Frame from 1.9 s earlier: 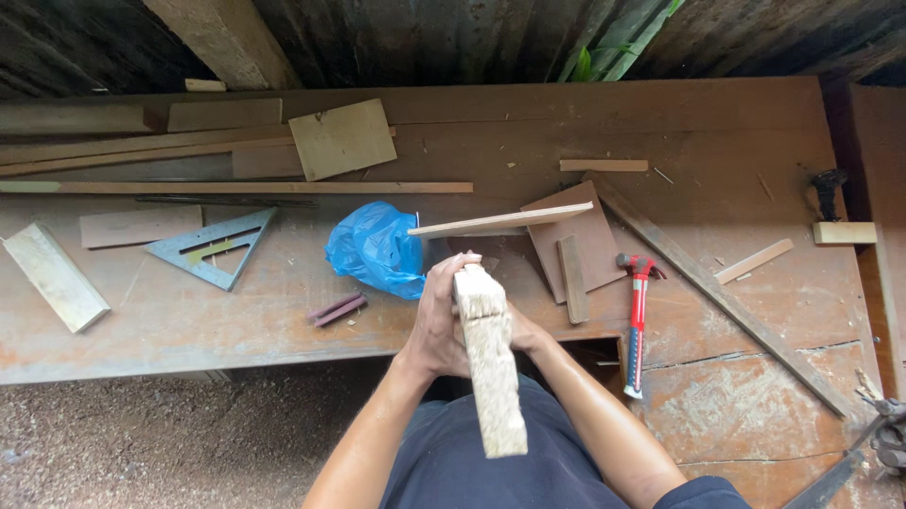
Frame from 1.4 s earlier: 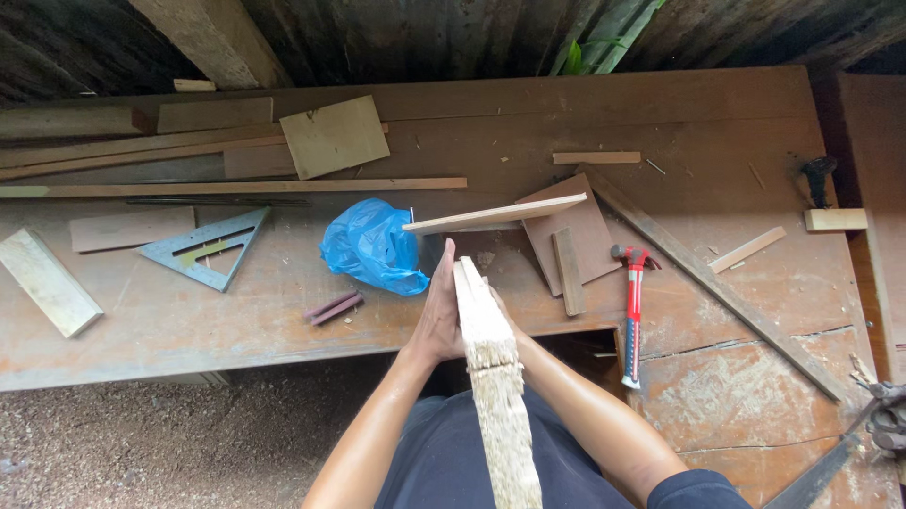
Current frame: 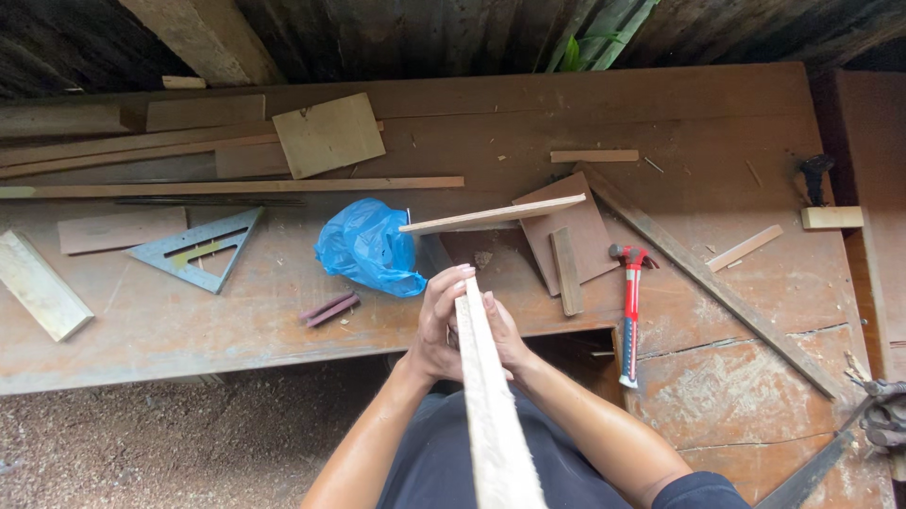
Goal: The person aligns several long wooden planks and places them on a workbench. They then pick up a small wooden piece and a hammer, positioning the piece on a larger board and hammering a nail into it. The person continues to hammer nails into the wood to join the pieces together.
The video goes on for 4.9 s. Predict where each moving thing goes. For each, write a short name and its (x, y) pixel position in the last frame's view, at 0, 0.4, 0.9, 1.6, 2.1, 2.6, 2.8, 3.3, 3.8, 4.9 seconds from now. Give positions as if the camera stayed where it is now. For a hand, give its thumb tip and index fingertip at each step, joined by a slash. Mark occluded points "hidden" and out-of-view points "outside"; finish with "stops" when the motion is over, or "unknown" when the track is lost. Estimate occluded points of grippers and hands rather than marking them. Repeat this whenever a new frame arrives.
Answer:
bundle of pale wooden planks: (493, 396) (497, 400) (498, 401) (494, 396) (492, 387) (487, 382) (481, 381) (478, 373) (473, 362) (477, 355)
left hand: (509, 375)/(464, 285) (504, 364)/(465, 288) (505, 369)/(467, 289) (500, 349)/(458, 274) (500, 346)/(445, 264) (502, 350)/(440, 260) (502, 345)/(442, 263) (495, 326)/(431, 245) (492, 316)/(430, 229) (487, 305)/(434, 222)
right hand: (493, 295)/(462, 312) (493, 299)/(458, 316) (497, 302)/(454, 305) (498, 280)/(447, 269) (484, 281)/(445, 295) (481, 273)/(442, 283) (481, 273)/(442, 281) (476, 255)/(432, 263) (475, 243)/(422, 245) (471, 258)/(426, 249)

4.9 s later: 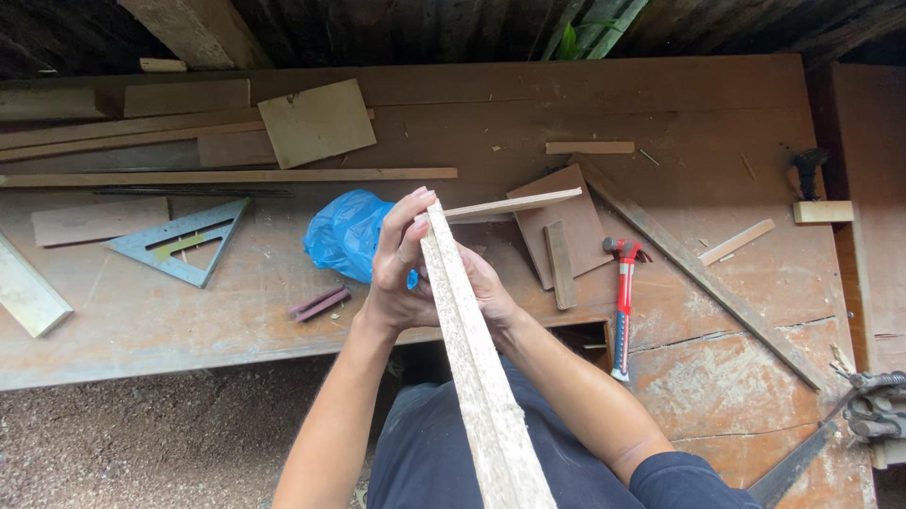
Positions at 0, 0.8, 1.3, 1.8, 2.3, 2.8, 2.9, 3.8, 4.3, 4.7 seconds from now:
bundle of pale wooden planks: (471, 353) (476, 355) (478, 360) (480, 360) (498, 358) (485, 356) (482, 358) (475, 349) (492, 354) (487, 347)
left hand: (481, 302)/(427, 220) (477, 272)/(421, 207) (475, 268)/(422, 207) (481, 283)/(421, 206) (476, 280)/(427, 206) (482, 290)/(431, 211) (481, 282)/(430, 206) (479, 278)/(423, 194) (472, 269)/(426, 191) (466, 267)/(423, 189)
right hand: (465, 255)/(419, 244) (463, 244)/(416, 234) (462, 249)/(419, 239) (461, 245)/(419, 238) (446, 247)/(422, 234) (454, 246)/(418, 225) (457, 246)/(416, 221) (455, 226)/(413, 205) (444, 227)/(420, 224) (443, 226)/(419, 221)

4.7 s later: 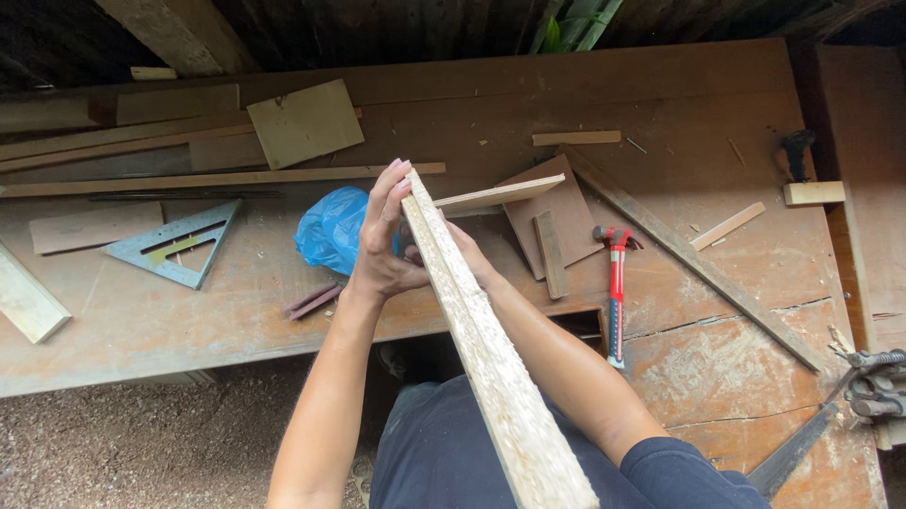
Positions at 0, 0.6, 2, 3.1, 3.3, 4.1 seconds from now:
bundle of pale wooden planks: (481, 336) (332, 316) (277, 295) (219, 266) (225, 253) (225, 253)
pale plywood board with attached leg: (477, 198) (477, 198) (477, 198) (477, 198) (477, 198) (454, 194)
left hand: (459, 258)/(411, 180) (463, 266)/(420, 184) (245, 305)/(242, 291) (208, 264)/(162, 259) (286, 246)/(255, 217) (386, 204)/(386, 180)
right hand: (435, 220)/(412, 216) (466, 205)/(448, 196) (374, 286)/(377, 274) (447, 258)/(451, 255) (501, 249)/(520, 233) (488, 243)/(496, 218)

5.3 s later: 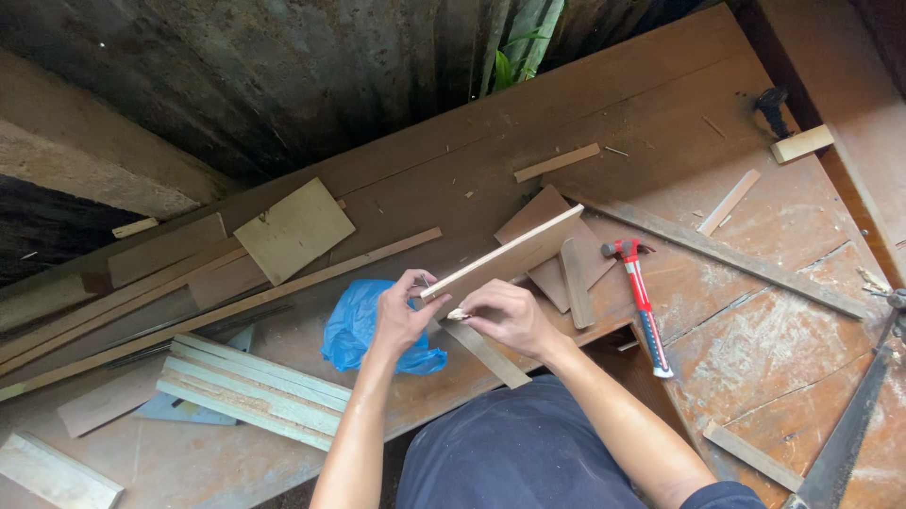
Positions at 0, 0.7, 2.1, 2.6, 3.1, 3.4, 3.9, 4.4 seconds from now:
pale plywood board with attached leg: (505, 257) (519, 272) (515, 271) (523, 269) stops
left hand: (445, 300)/(428, 281) (461, 327)/(448, 289) (460, 305)/(448, 277) (459, 308)/(451, 283) (451, 313)/(442, 300) (453, 316)/(442, 302) (456, 317)/(450, 298) (453, 307)/(452, 290)
right hand: (467, 322)/(467, 307) (462, 326)/(462, 312) (462, 299)/(463, 287) (470, 305)/(468, 273) (463, 311)/(462, 291) (462, 312)/(461, 293) (464, 313)/(462, 296) (461, 303)/(456, 284)

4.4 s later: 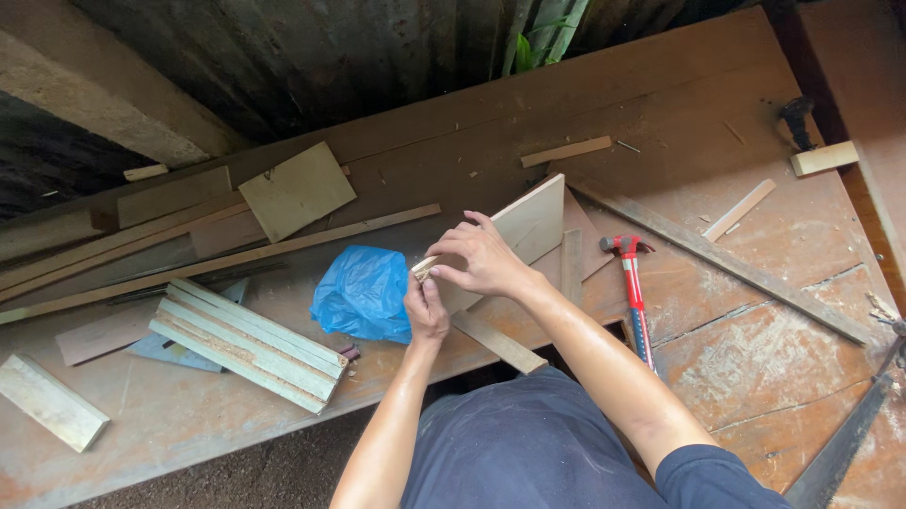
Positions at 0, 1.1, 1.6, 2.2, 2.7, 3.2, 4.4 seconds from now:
pale plywood board with attached leg: (500, 246) (472, 266) (483, 265) (481, 269) (480, 268) (477, 266) (325, 247)
red claw hammer: (636, 300) (545, 252) (458, 270) (459, 270) (457, 270) (454, 273) (578, 248)
small wooden corner piece: (422, 273) (399, 259) hidden hidden hidden hidden (231, 281)
left hand: (429, 278)/(431, 262) (401, 268)/(415, 265) (403, 270)/(414, 263) (402, 278)/(411, 267) (400, 279)/(411, 272) (401, 278)/(411, 268) (233, 299)/(244, 289)
right hand: (434, 273)/(431, 254) (543, 263)/(550, 253) (454, 275)/(454, 260) (452, 276)/(451, 261) (454, 276)/(453, 261) (454, 283)/(451, 266) (572, 244)/(578, 238)

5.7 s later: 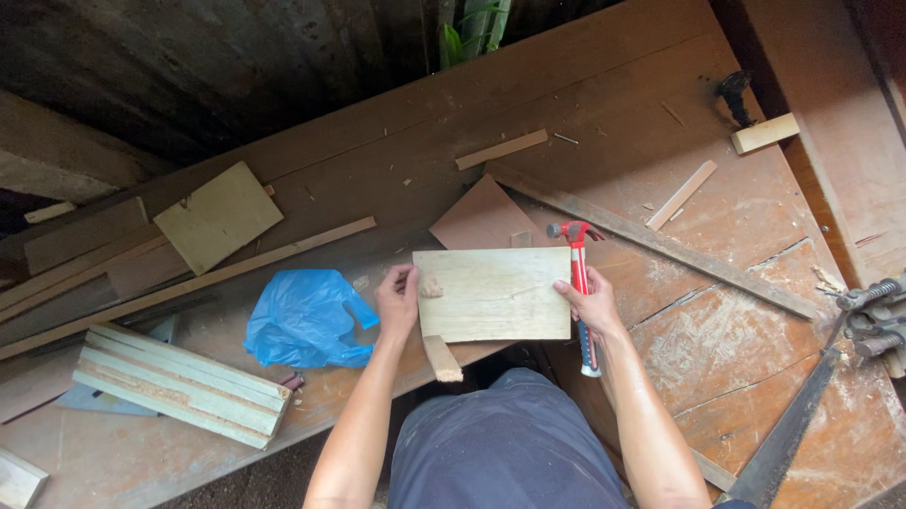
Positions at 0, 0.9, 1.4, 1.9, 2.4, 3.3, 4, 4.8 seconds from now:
pale plywood board with attached leg: (493, 294) (498, 292) (498, 293) (497, 293) (497, 293) (550, 274) (624, 363) (667, 402)
red claw hammer: (580, 291) (582, 288) (583, 290) (580, 286) (581, 286) (649, 279) (719, 411) (759, 450)
small wooden corner piece: (361, 283) (376, 281) (416, 260) (420, 260) (421, 257) (484, 266) (554, 310) (645, 340)
left hand: (418, 268)/(416, 264) (382, 284)/(370, 278) (423, 263)/(413, 258) (426, 266)/(412, 253) (422, 262)/(414, 254) (480, 273)/(472, 271) (545, 314)/(546, 299) (636, 347)/(633, 335)
right hand: (556, 284)/(566, 274) (557, 281)/(567, 270) (558, 282)/(568, 271) (556, 281)/(565, 269) (556, 279)/(564, 268) (617, 273)/(632, 258) (707, 394)/(712, 382) (743, 427)/(752, 422)

